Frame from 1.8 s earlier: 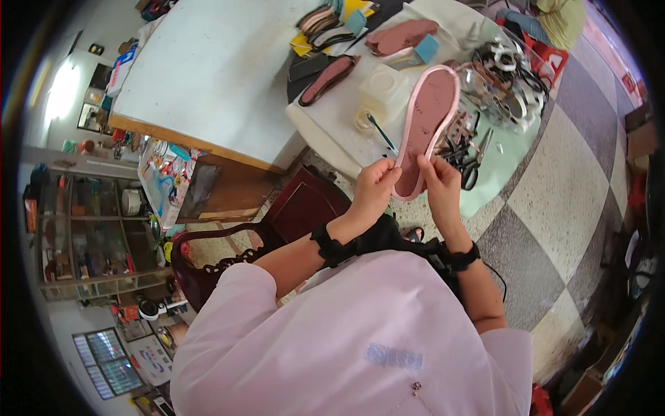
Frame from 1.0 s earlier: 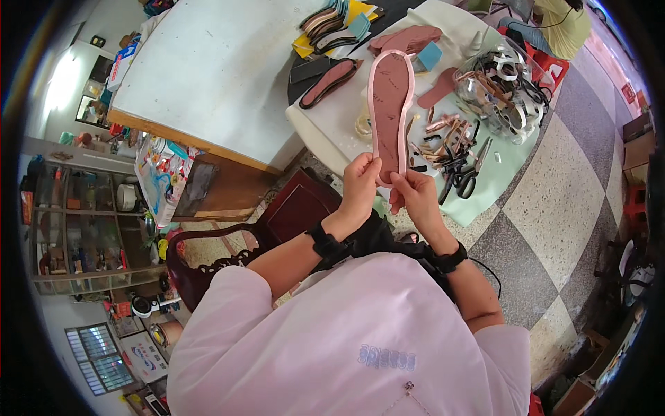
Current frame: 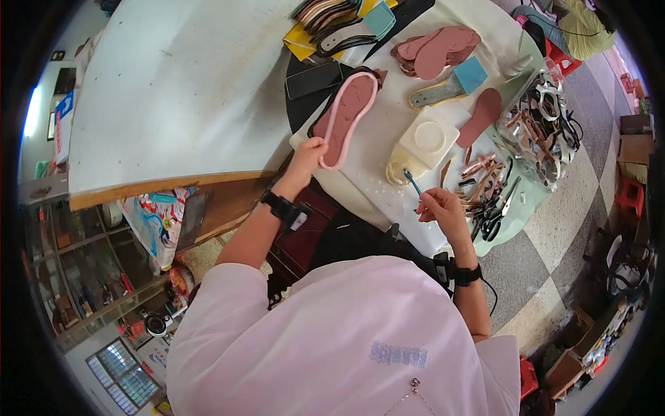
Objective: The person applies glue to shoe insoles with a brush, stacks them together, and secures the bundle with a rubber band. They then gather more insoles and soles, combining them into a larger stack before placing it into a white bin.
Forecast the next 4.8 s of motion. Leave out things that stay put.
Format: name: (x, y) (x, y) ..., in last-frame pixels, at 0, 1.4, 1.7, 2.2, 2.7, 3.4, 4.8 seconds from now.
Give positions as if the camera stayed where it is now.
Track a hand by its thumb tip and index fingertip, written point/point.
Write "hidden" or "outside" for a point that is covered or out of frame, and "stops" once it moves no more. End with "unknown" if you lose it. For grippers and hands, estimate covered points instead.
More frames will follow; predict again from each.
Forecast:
pink-edged insole: (346, 118) (354, 96) (352, 99) (346, 102) stops
left hand: (328, 145)/(331, 151) (337, 129)/(337, 94) (339, 141)/(329, 102) (333, 217)/(313, 191) (335, 234)/(317, 211) (332, 245)/(317, 225) (321, 156)/(310, 148)
right hand: (425, 195)/(420, 202) (415, 231)/(421, 232) (418, 238)/(425, 237) (417, 232)/(420, 230) (428, 219)/(434, 214) (432, 202)/(438, 199) (450, 205)/(453, 198)

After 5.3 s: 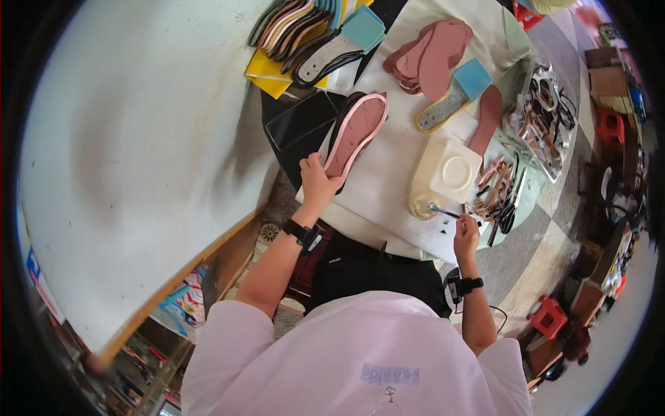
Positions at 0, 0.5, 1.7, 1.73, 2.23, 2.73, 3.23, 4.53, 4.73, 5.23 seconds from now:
pink-edged insole: (354, 134) (359, 134) (325, 101) (326, 102) (356, 131) (372, 157) (374, 160) (359, 155) (365, 168) (369, 166)
black-edged reddish insole: (339, 129) (345, 124) (335, 118) (336, 120) (365, 147) (355, 147) (354, 154) (351, 138) (355, 151) (351, 163)
pointed reddish insoles: hidden (399, 87) (362, 101) (364, 102) (402, 132) (388, 164) (378, 188) (317, 72) (263, 87) (263, 87)
left hand: (340, 178)/(318, 156) (340, 181)/(322, 158) (303, 158)/(310, 138) (304, 160)/(313, 140) (334, 179)/(340, 160) (344, 195)/(338, 176) (342, 183)/(341, 166) (361, 164)/(351, 146) (364, 173)/(359, 155) (345, 145)/(346, 149)
right hand: (461, 222)/(463, 216) (463, 242)/(468, 237) (458, 242)/(461, 239) (460, 242)/(463, 238) (427, 196)/(428, 188) (335, 170)/(366, 163) (346, 171)/(370, 163) (350, 178)/(373, 171) (358, 187)/(379, 177) (373, 180)/(375, 172)

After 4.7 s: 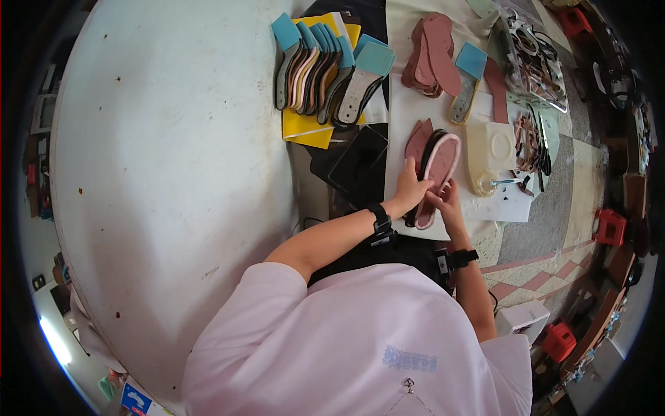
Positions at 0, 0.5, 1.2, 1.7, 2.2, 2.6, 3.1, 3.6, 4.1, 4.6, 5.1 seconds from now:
pink-edged insole: (439, 177) (441, 174) (428, 155) (377, 103) (370, 90) (416, 133) (415, 146) (418, 134) stops
black-edged reddish insole: (425, 166) (427, 177) (414, 159) (361, 117) (353, 97) (401, 135) (402, 142) (405, 125) stops
stack of black-edged teal-tipped insoles: (359, 83) (359, 83) (359, 83) (359, 83) (359, 83) (363, 76) (365, 80) (367, 77) (359, 75) (345, 71) (343, 66)
left hand: (429, 180)/(417, 167) (401, 163)/(402, 167) (401, 155)/(394, 148) (340, 103)/(337, 100) (340, 106)/(338, 102) (356, 109)/(341, 95) (367, 114)/(341, 94) (353, 101)/(341, 91) (327, 78)/(292, 53) (319, 87)/(295, 49) (317, 81)/(296, 44)
right hand: (429, 194)/(439, 178) (440, 183)/(435, 175) (425, 163)/(423, 155) (380, 111)/(377, 104) (371, 104)/(369, 96) (416, 142)/(416, 135) (418, 151)/(425, 144) (363, 96)/(364, 109) (349, 94)/(369, 94) (327, 98)/(361, 86) (328, 88)/(366, 80)

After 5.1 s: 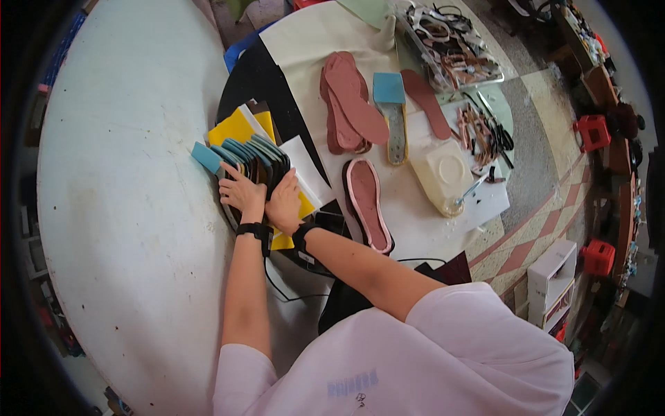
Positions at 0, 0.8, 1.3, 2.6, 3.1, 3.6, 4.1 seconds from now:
stack of multicolored blue-tipped insoles: (237, 175) (228, 178) (246, 181) (260, 157) (259, 163) (267, 176) (267, 165)
stack of black-edged teal-tipped insoles: (270, 168) (284, 167) (311, 179) (287, 151) (276, 151) (285, 162) (285, 155)
left hand: (256, 187)/(220, 165) (252, 186)/(220, 161) (261, 181)/(222, 158) (275, 177)/(249, 160) (265, 174)/(254, 160) (281, 185)/(260, 164) (293, 182)/(265, 167)
right hand: (268, 193)/(297, 169) (282, 195)/(309, 165) (313, 211)/(341, 180) (288, 174)/(304, 152) (266, 191)/(289, 154) (294, 174)/(299, 167) (285, 174)/(300, 162)

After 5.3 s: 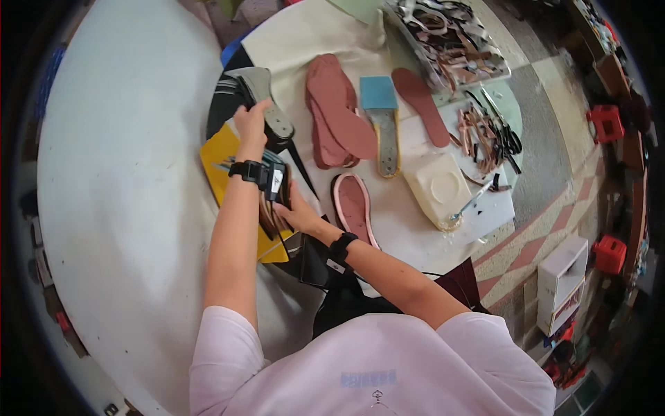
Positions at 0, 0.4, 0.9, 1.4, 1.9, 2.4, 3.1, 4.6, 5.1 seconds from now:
stack of multicolored blue-tipped insoles: (268, 198) (261, 196) (261, 184) (259, 190) (253, 188) (254, 188) stops
stack of black-edged teal-tipped insoles: (260, 102) (267, 91) (266, 101) stops
yellow-edged blue-tipped insole: (382, 123) (382, 123) (382, 123) (382, 123) (382, 123) (382, 123) (378, 115) (281, 173) (286, 168)
left hand: (264, 99)/(251, 103) (280, 107)/(263, 104) (298, 117)/(253, 96) (258, 173)/(212, 165) (293, 210)/(241, 197) (279, 212)/(237, 199) (280, 211)/(239, 198) stops
right hand: (275, 205)/(289, 176) (275, 214)/(287, 180) (282, 204)/(292, 173) (278, 185)/(281, 168) (267, 183)/(272, 172) (350, 146)/(356, 135) (380, 134)/(397, 127) (279, 187)/(287, 172) (286, 179)/(289, 167)

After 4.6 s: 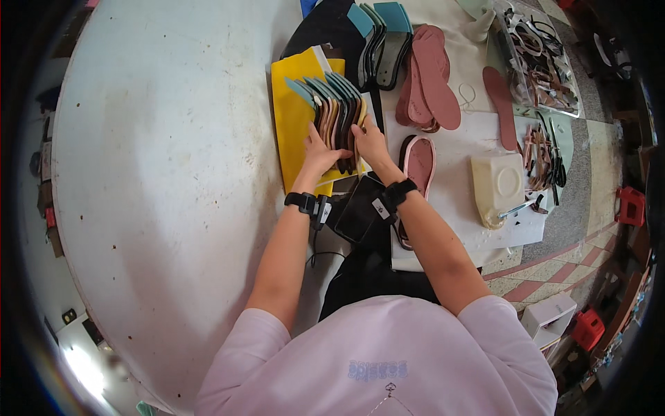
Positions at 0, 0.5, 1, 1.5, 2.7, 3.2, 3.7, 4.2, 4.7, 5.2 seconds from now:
stack of multicolored blue-tipped insoles: (335, 116) (331, 116) (333, 118) (342, 116) (328, 177) (325, 178) (363, 177) (436, 208) (538, 221) (548, 224)
yellow-edged blue-tipped insole: (359, 114) (367, 112) (363, 110) (377, 109) (361, 151) (358, 151) (420, 159) (491, 189) (567, 200) (578, 195)
rubber band: (467, 95) (467, 95) (467, 95) (467, 95) (467, 95) (468, 95) (501, 167) (540, 281) (579, 274) (576, 269)
left hand: (347, 155)/(307, 124) (349, 155)/(306, 124) (325, 122)/(322, 126) (318, 131)/(322, 127) (327, 186)/(347, 155) (319, 182)/(355, 157) (352, 181)/(392, 153) (400, 236)/(442, 179) (520, 246)/(520, 192) (550, 274)/(558, 223)
right hand: (353, 127)/(364, 117) (365, 121)/(370, 112) (358, 125)/(370, 112) (350, 132)/(365, 117) (421, 114)/(415, 119) (470, 108)/(475, 111) (511, 172)/(504, 172) (533, 270)/(525, 258) (549, 299)/(558, 228) (535, 296)/(570, 206)

